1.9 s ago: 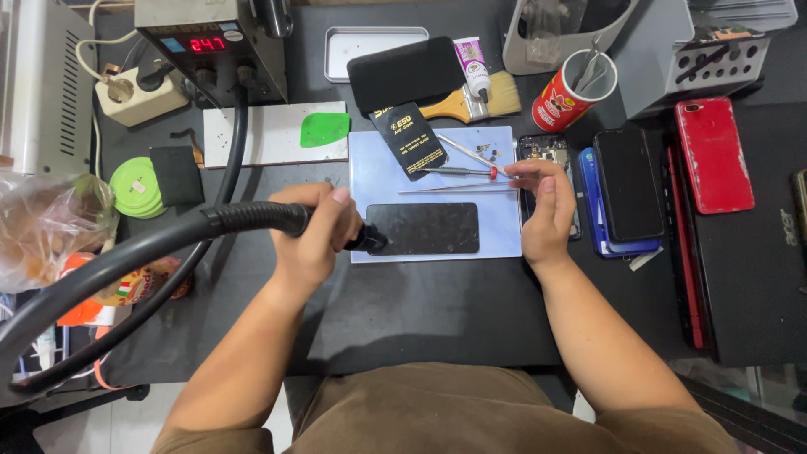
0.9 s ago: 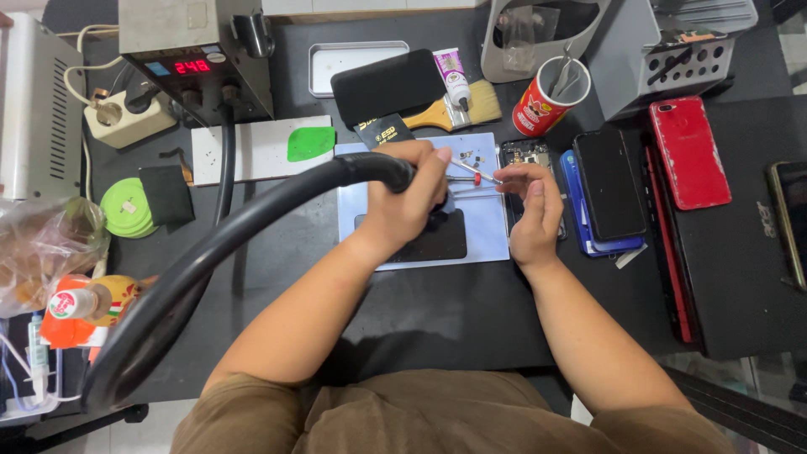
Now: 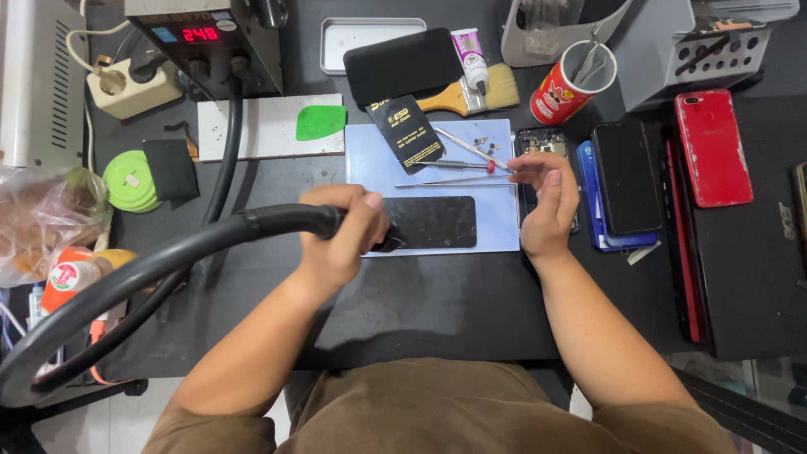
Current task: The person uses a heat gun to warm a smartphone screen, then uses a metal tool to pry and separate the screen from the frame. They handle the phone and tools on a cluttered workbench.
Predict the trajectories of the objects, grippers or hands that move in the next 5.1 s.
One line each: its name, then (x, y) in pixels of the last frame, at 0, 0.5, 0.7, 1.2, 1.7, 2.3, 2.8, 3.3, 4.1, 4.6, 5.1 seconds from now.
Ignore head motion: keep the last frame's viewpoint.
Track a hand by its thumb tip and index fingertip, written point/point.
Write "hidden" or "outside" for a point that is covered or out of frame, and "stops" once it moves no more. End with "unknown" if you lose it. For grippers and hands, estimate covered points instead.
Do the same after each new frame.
black hot air gun with hose: (328, 222) (437, 210) (446, 187) (365, 164) (313, 214) (426, 205) (418, 151) (292, 177) (438, 177) (407, 135) (288, 174)
left hand: (375, 196)/(352, 238) (489, 194)/(456, 230) (500, 167)/(466, 207) (413, 140)/(394, 183) (361, 185)/(338, 229) (478, 189)/(444, 228) (467, 135)/(436, 172) (336, 150)/(328, 194) (496, 169)/(463, 198) (454, 120)/(433, 158) (331, 146)/(316, 188)

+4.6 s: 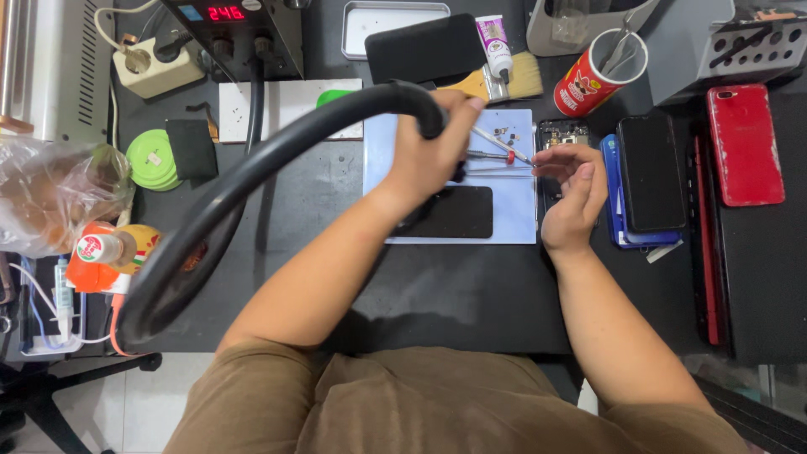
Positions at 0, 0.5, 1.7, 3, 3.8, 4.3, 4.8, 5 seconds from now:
black hot air gun with hose: (430, 119) (309, 153) (479, 179) (346, 219) (472, 186) (421, 148) (316, 169) (319, 197)
left hand: (479, 105)/(456, 143) (353, 127)/(337, 169) (534, 169)/(489, 193) (397, 199)/(373, 236) (528, 176)/(487, 203) (472, 130)/(441, 166) (360, 144)/(339, 186) (366, 175)/(344, 216)

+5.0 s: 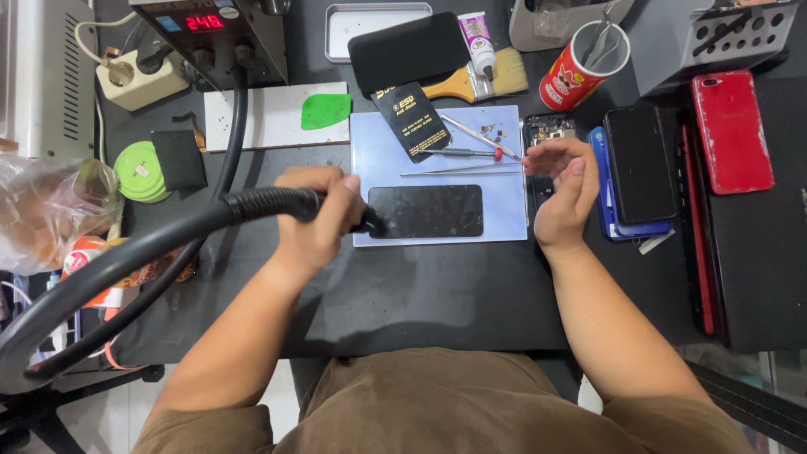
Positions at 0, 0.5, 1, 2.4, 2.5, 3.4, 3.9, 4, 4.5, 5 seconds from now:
black hot air gun with hose: (306, 204) (387, 228) (464, 188) (320, 225) (330, 229) (462, 166) (353, 160) (332, 166) (326, 228) (440, 211)
left hand: (353, 180)/(333, 222) (437, 207)/(414, 242) (517, 171)/(477, 196) (370, 199)/(343, 235) (378, 205)/(353, 241) (516, 149)/(475, 177) (402, 138)/(377, 178) (382, 141)/(356, 181) (379, 203)/(351, 239) (491, 198)/(452, 226)

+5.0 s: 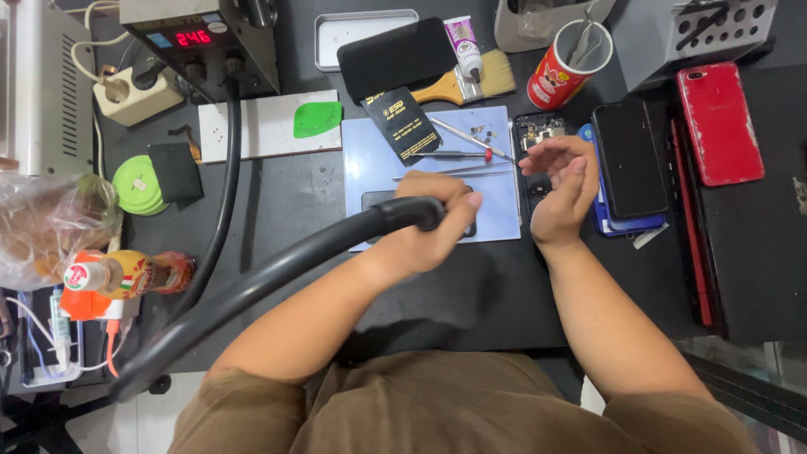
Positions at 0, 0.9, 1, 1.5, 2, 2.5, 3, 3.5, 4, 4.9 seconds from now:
black hot air gun with hose: (429, 213) (346, 162) (323, 168) (326, 224) (408, 225) (450, 171) (446, 228) (326, 232) (300, 190) (447, 152)
left hand: (477, 198)/(441, 227) (393, 138)/(374, 178) (369, 145)/(346, 186) (372, 201)/(350, 236) (454, 207)/(415, 233) (502, 152)/(464, 181) (496, 214)/(452, 233) (373, 210)/(352, 243) (343, 163)/(321, 204) (501, 139)/(465, 167)

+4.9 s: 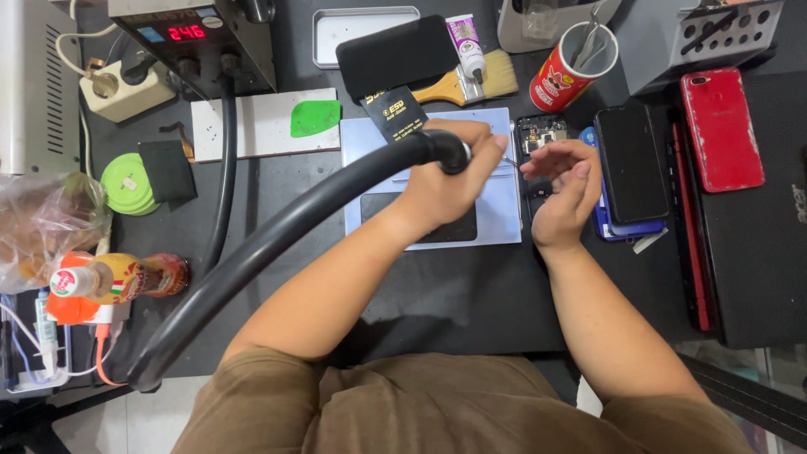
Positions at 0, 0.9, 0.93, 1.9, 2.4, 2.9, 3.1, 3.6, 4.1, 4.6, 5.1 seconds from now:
black hot air gun with hose: (450, 153) (410, 235) (404, 236) (301, 198) (312, 219) (392, 232) (446, 229) (459, 172) (445, 235) (344, 237) (301, 215)
left hand: (505, 140)/(468, 167) (459, 219)/(415, 241) (452, 219)/(410, 242) (344, 169)/(321, 209) (359, 190)/(336, 229) (440, 213)/(412, 242) (497, 214)/(452, 232) (510, 158)/(473, 183) (494, 221)/(451, 238) (391, 213)/(373, 238) (344, 182)/(322, 221)

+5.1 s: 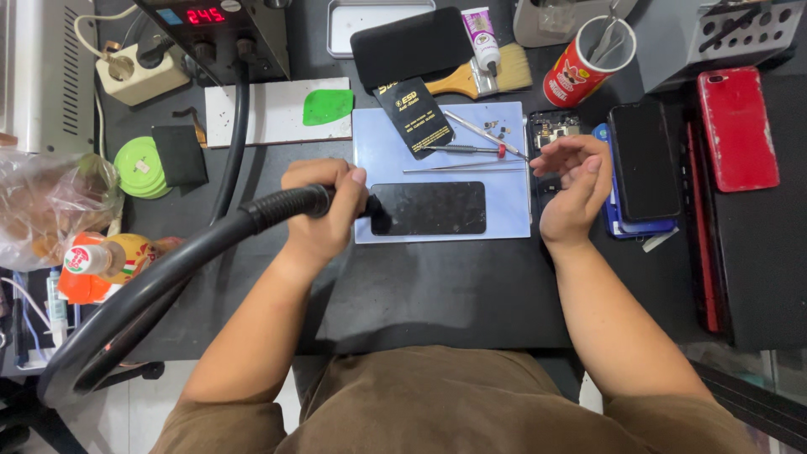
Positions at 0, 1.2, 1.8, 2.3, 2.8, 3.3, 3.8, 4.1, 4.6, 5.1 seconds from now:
black hot air gun with hose: (318, 201) (377, 228) (482, 183) (469, 195) (386, 246) (307, 226) (316, 179) (314, 226) (396, 234) (479, 198)
left hand: (362, 169)/(338, 208) (423, 205)/(402, 237) (536, 167)/(499, 188) (522, 183)/(479, 202) (434, 229)/(391, 246) (351, 194)/(327, 232) (360, 151)/(335, 191) (358, 199)/(333, 234) (446, 216)/(413, 239) (528, 186)/(485, 201)

